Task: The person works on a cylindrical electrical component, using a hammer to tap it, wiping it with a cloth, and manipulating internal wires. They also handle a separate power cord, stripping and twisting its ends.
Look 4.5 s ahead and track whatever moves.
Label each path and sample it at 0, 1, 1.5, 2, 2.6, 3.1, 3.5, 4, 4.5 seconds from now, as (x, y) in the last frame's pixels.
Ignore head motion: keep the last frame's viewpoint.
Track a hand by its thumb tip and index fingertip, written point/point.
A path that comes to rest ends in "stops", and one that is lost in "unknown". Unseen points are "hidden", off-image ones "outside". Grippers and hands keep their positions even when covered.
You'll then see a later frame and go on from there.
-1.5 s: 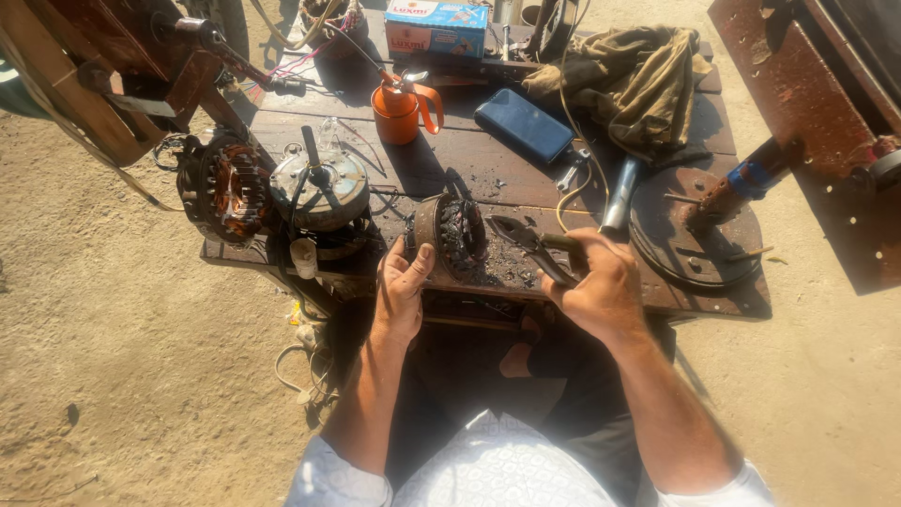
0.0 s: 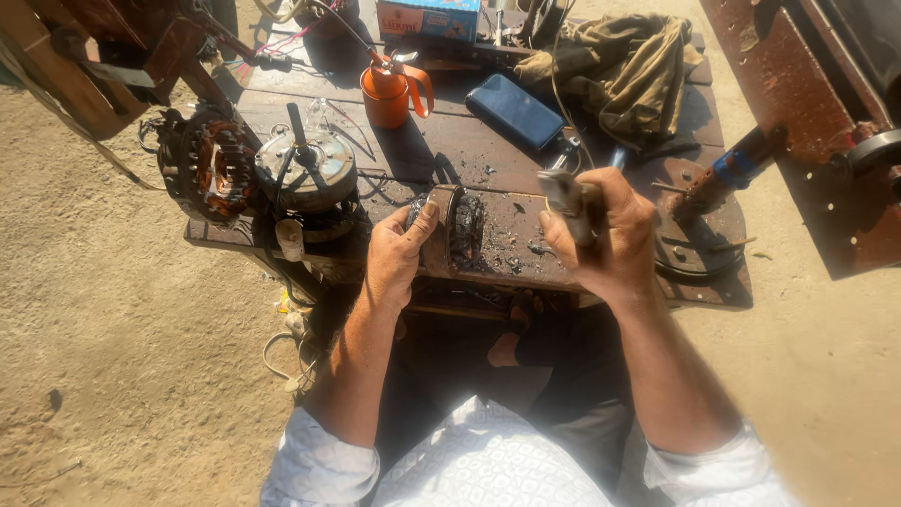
small burnt motor stator: (450, 230) (452, 237) (449, 228) (442, 216) (481, 217) (471, 218) (484, 197) (469, 216) (453, 213)
dark-handled pliers: (572, 206) (529, 213) (544, 223) (573, 230) (591, 241) (593, 233) (603, 245) stops
left hand: (432, 210)/(445, 215) (430, 214)/(444, 216) (422, 226)/(435, 222) (450, 212)/(442, 197) (486, 276)/(495, 214) (490, 270)/(480, 231) (453, 191)/(470, 195) (425, 214)/(423, 195) (456, 256)/(439, 212)
right hand: (554, 217)/(573, 205) (562, 220)/(573, 208) (537, 239)/(559, 226) (560, 256)/(587, 247) (592, 263)/(623, 244) (583, 260)/(630, 231) (515, 277)/(567, 190) (485, 270)/(509, 200) (606, 123)/(641, 85)

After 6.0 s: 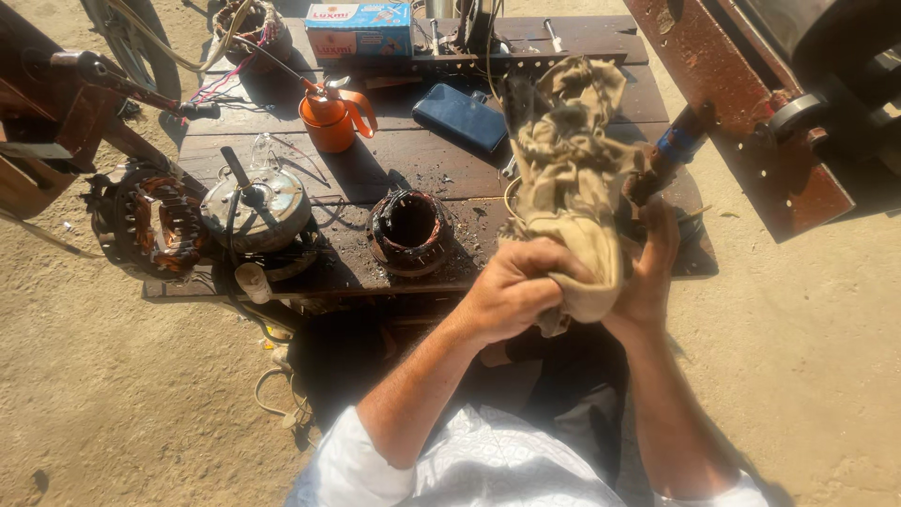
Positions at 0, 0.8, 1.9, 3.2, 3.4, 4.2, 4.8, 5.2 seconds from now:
dark-handled pliers: hidden hidden (551, 226) (627, 203) stops
khaki cloth rag: (570, 190) (525, 278) (452, 371) (453, 355) (461, 355) (464, 331) (511, 245) (510, 235)
thin yellowish cord: (505, 192) (505, 192) (505, 192) (529, 202) (521, 193) (573, 192) stops
left hand: (563, 286)/(591, 277) (495, 284)/(507, 258) (436, 352)/(455, 328) (467, 361)/(461, 331) (470, 354)/(467, 328) (447, 320)/(443, 292) (434, 272)/(421, 217) (434, 279)/(415, 249)
right hand: (572, 260)/(641, 204) (560, 363)/(551, 319) (548, 263)/(565, 249) (547, 217)/(556, 212) (539, 198)/(544, 198) (497, 367)/(495, 276) (507, 269)/(517, 231) (491, 230)/(503, 195)

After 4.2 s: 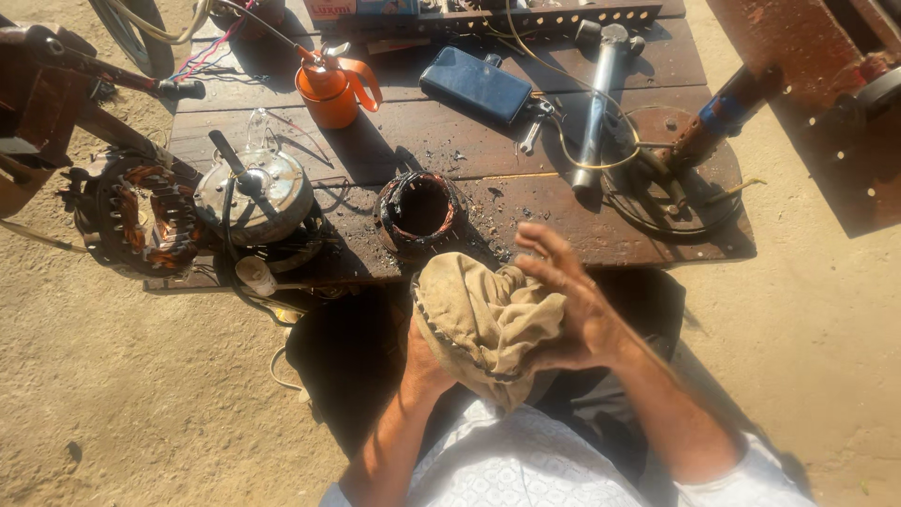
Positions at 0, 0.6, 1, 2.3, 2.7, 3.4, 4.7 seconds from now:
small burnt motor stator: (420, 213) (419, 207) (412, 215) (401, 363) (388, 366) (384, 370) (413, 208)
khaki cloth rag: (483, 321) (531, 222) (530, 217) (434, 208) (500, 250) (496, 249) (534, 237)
left hand: (465, 311)/(460, 279) (449, 256)/(434, 197) (449, 263)/(428, 232) (438, 421)/(415, 385) (424, 420)/(398, 395) (419, 425)/(387, 393) (448, 258)/(420, 217)
right hand: (521, 366)/(521, 269) (527, 248)/(539, 207) (512, 209)/(527, 171) (400, 201)/(351, 159) (437, 296)/(416, 292) (400, 299)/(383, 291) (522, 272)/(520, 235)

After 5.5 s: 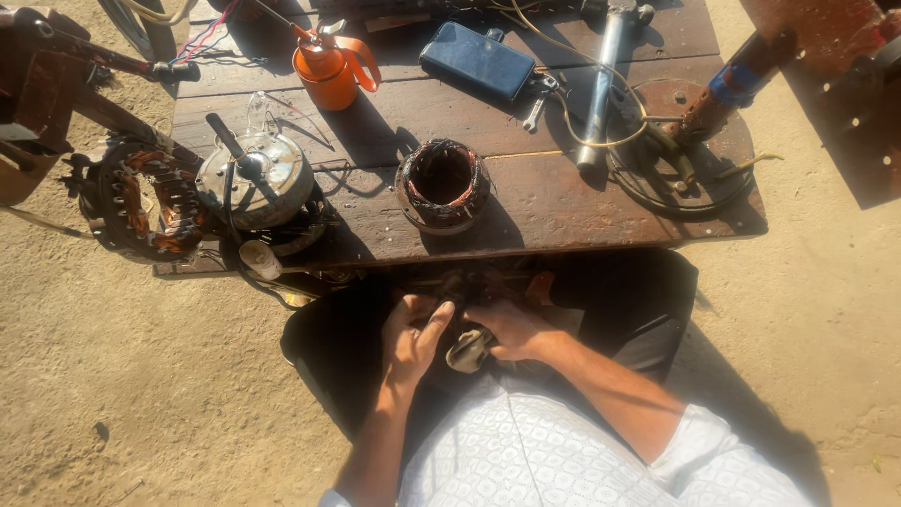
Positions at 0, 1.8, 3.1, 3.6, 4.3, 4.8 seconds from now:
small burnt motor stator: (442, 184) (442, 184) (473, 206) (471, 219) (464, 213) (460, 216)
khaki cloth rag: (469, 327) (550, 44) (567, 82) stops
left hand: (451, 308)/(439, 299) (442, 329)/(412, 292) (476, 263)/(464, 220) (469, 270)/(450, 228) (503, 244)/(478, 191) (454, 233)/(455, 224)
right hand: (488, 337)/(462, 310) (554, 57)/(574, 12) (530, 241)/(524, 208) (498, 206)/(495, 200) (499, 209)/(493, 200) (498, 195)/(493, 194)

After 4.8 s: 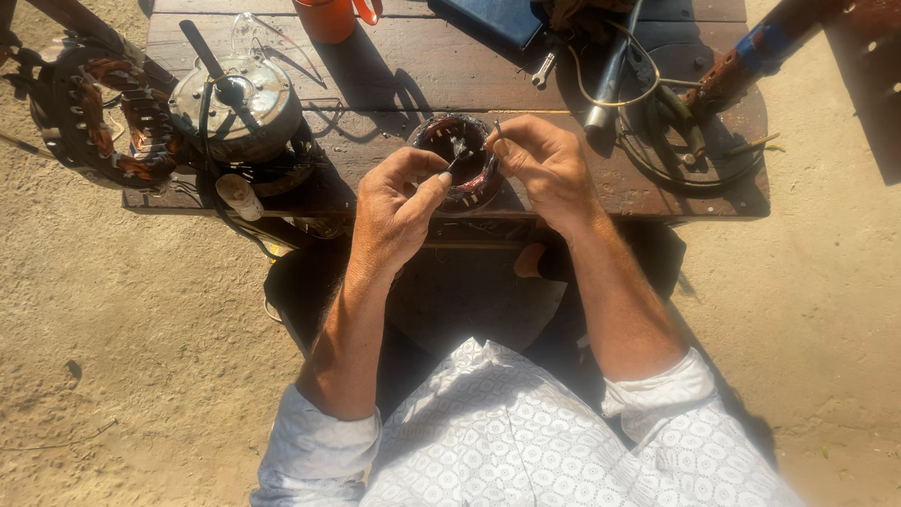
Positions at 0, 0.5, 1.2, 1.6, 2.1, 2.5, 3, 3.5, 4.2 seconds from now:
left hand: (446, 180)/(447, 171) (454, 185)/(457, 174) (463, 214)/(430, 230) (479, 195)/(457, 154) (477, 180)/(461, 164) (468, 176)/(470, 171) (464, 186)/(465, 180) (457, 183)/(457, 179) (455, 172)/(460, 175)
right hand: (496, 142)/(491, 142) (464, 171)/(462, 157) (483, 148)/(479, 141) (518, 130)/(511, 130) (540, 128)/(560, 95) (518, 150)/(524, 123) (475, 145)/(470, 133) (484, 150)/(465, 152) (473, 188)/(476, 169)

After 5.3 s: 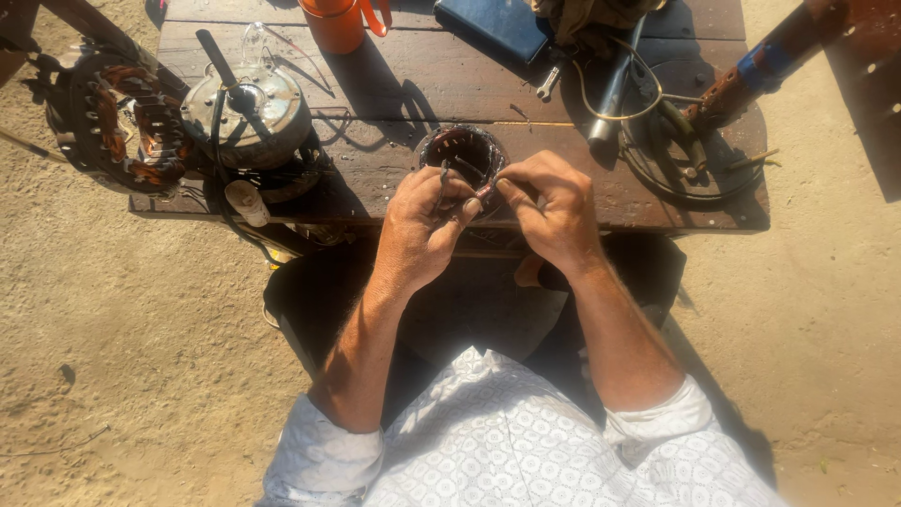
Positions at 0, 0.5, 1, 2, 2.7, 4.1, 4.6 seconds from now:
small burnt motor stator: (462, 168) (462, 167) (462, 170) (461, 166) (460, 168) (464, 178) (473, 189)
thin winding wire strand: (448, 180) (415, 227) (408, 236) (378, 218) (366, 219) (407, 233) (415, 246)
left hand: (480, 206)/(475, 199) (413, 239)/(410, 229) (407, 250)/(400, 244) (412, 207)/(416, 199) (435, 202)/(401, 179) (405, 242)/(405, 236) (483, 144)/(478, 136)
right hand: (499, 183)/(499, 173) (550, 173)/(558, 157) (468, 212)/(468, 190) (490, 217)/(488, 199) (466, 145)/(484, 119) (475, 217)/(503, 149) (493, 223)/(526, 172)

